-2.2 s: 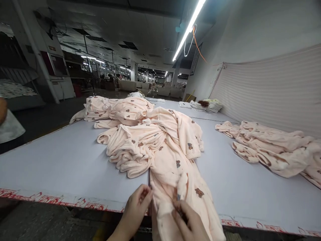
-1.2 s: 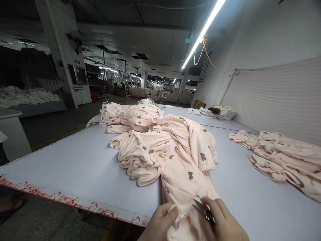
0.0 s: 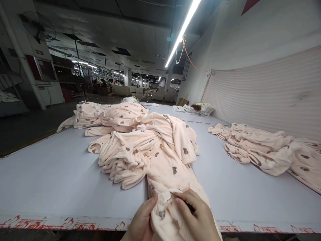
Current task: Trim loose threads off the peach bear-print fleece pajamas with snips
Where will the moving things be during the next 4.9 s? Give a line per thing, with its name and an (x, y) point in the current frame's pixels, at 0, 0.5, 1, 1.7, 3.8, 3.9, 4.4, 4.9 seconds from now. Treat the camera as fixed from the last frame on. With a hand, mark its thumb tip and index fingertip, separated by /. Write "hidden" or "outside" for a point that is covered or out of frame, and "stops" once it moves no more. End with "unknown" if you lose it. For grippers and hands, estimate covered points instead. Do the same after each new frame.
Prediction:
black thread snips: (185, 203) (190, 202) (172, 237) (184, 204) (174, 226) (186, 203) (186, 199) (183, 184)
peach bear-print fleece pajama piece: (172, 194) (174, 195) (183, 197) (184, 180) hidden hidden hidden hidden
peach bear-print fleece pajama piece: hidden hidden (163, 227) (168, 206) (189, 187) (189, 176) (189, 176) hidden
peach bear-print fleece pajama piece: hidden hidden hidden hidden (171, 227) (175, 209) (174, 206) (174, 205)
left hand: (161, 194)/(172, 191) (169, 191)/(180, 190) (161, 183)/(165, 184) (159, 205)/(161, 202) (167, 176)/(170, 174) (161, 186)/(161, 188) (169, 201)/(169, 202) (168, 194)/(173, 198)
right hand: (179, 201)/(174, 199) (188, 202)/(183, 196) (172, 226)/(170, 217) (184, 206)/(179, 200) (176, 217)/(173, 217) (178, 202)/(175, 203) (186, 202)/(181, 200) (189, 189)/(184, 187)

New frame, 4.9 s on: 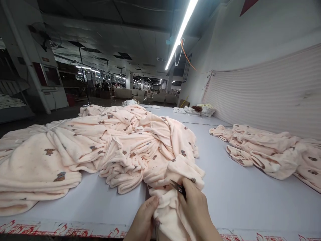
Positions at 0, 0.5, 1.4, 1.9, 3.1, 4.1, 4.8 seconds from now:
black thread snips: (179, 188) (182, 201) outside (189, 208) (183, 204) (185, 190) (175, 201)
peach bear-print fleece pajama piece: (168, 211) (169, 208) (188, 183) (189, 185) (189, 185) hidden hidden
peach bear-print fleece pajama piece: hidden hidden (177, 221) (173, 214) (171, 212) (175, 208) (173, 209)
left hand: (162, 200)/(167, 204) (164, 193)/(171, 192) (176, 174)/(179, 170) (170, 210)/(169, 205) (166, 208)/(164, 199) (170, 204)/(170, 195) (169, 205)/(171, 196)
right hand: (185, 194)/(180, 192) (176, 201)/(172, 196) outside/(170, 238) (183, 210)/(176, 207) (185, 206)/(179, 201) (189, 198)/(186, 198) (179, 203)/(174, 197)

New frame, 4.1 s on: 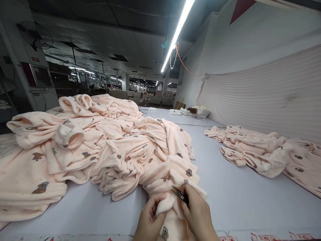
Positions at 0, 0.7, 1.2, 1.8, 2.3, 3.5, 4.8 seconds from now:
black thread snips: (181, 194) (171, 206) (177, 207) (181, 206) (178, 201) outside (175, 200)
peach bear-print fleece pajama piece: (171, 214) (168, 215) (168, 214) (169, 215) (168, 211) (182, 191) hidden
peach bear-print fleece pajama piece: hidden hidden hidden hidden hidden (171, 231) (164, 213)
left hand: (166, 210)/(165, 200) (164, 211)/(166, 201) (165, 210)/(167, 200) (167, 207)/(168, 198) (161, 193)/(170, 192) (174, 175)/(179, 176) (159, 206)/(161, 205)
right hand: (185, 202)/(182, 202) (175, 209)/(169, 203) (176, 212)/(173, 201) (182, 208)/(177, 199) (179, 205)/(175, 195) outside/(171, 239) (179, 204)/(173, 198)

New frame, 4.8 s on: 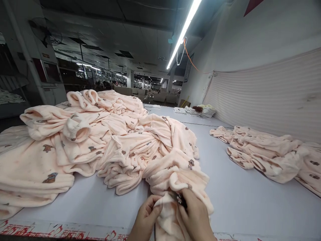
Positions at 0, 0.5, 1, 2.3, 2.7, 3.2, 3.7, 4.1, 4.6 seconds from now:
black thread snips: (180, 199) (172, 198) (173, 207) (174, 206) (175, 207) outside (181, 195) (176, 205) (183, 199)
peach bear-print fleece pajama piece: hidden hidden hidden (169, 216) (169, 213) (190, 189) hidden hidden hidden
peach bear-print fleece pajama piece: hidden hidden hidden hidden hidden (176, 223) (172, 207) (165, 207) (168, 204)
left hand: (163, 203)/(165, 203) (159, 191)/(167, 190) (154, 187)/(170, 191) (158, 214)/(156, 219) (162, 216)/(157, 219) (176, 176)/(182, 177) (174, 208)/(171, 201) (160, 201)/(160, 203) (165, 203)/(164, 198)
right hand: (184, 203)/(177, 196) (176, 203)/(172, 197) (173, 211)/(170, 203) (176, 210)/(171, 206) (176, 206)/(172, 201) (178, 240)/(174, 239) (177, 196)/(174, 198) (173, 207)/(170, 202) (182, 201)/(177, 192)

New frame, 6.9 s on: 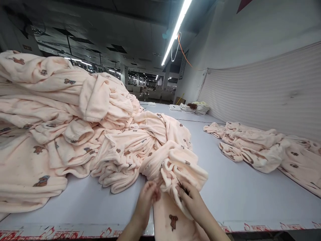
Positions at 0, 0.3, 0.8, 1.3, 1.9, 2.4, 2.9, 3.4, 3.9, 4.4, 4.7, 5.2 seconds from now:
black thread snips: (184, 188) (183, 183) (167, 197) (171, 196) (178, 197) (178, 196) (178, 202) (193, 200) (192, 213) (180, 211) (185, 216) (172, 217)
peach bear-print fleece pajama piece: (173, 194) (170, 193) (162, 193) (163, 198) (162, 199) (164, 198) (167, 199) (175, 202) (178, 195) hidden hidden hidden
left hand: (160, 184)/(162, 190) (168, 193)/(167, 189) (159, 196)/(158, 192) (157, 201)/(156, 199) (157, 190)/(160, 188) (158, 191)/(161, 186) (160, 190)/(166, 186) (161, 187)/(169, 185) (175, 190)/(175, 183) (164, 216)/(162, 215) (168, 212)/(172, 209) (166, 214)/(170, 216)
right hand: (177, 186)/(179, 195) (175, 181)/(176, 191) (169, 202)/(166, 195) (173, 205)/(170, 196) (173, 199)/(173, 195) (176, 193)/(173, 197) (176, 205)/(174, 200) (186, 196)/(183, 192) (183, 213)/(184, 221) (173, 209)/(172, 217) (182, 216)/(176, 210) (177, 223)/(173, 210)

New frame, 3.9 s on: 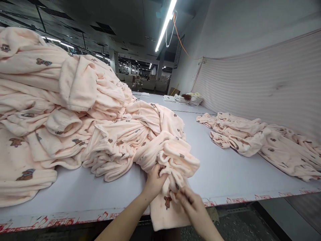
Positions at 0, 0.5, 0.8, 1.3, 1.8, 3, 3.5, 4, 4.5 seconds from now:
black thread snips: (183, 193) (172, 193) (176, 197) (164, 199) (169, 194) (163, 186) (165, 187) (165, 183) (168, 216)
peach bear-print fleece pajama piece: hidden (165, 197) (164, 198) (161, 198) (161, 196) (156, 191) (155, 193) (161, 195) (176, 182)
left hand: (168, 175)/(168, 169) (157, 198)/(155, 197) (161, 194)/(165, 192) (159, 196)/(162, 198) (160, 198)/(161, 200) (150, 178)/(160, 177) (148, 172)/(163, 174) (154, 174)/(168, 181) (165, 170)/(170, 164)
right hand: (175, 195)/(175, 200) (165, 192)/(164, 198) (174, 196)/(168, 192) (169, 202)/(166, 193) (171, 198)/(168, 186) (166, 190)/(163, 182) (165, 188)/(163, 182) (166, 184)/(161, 180) (174, 218)/(167, 215)

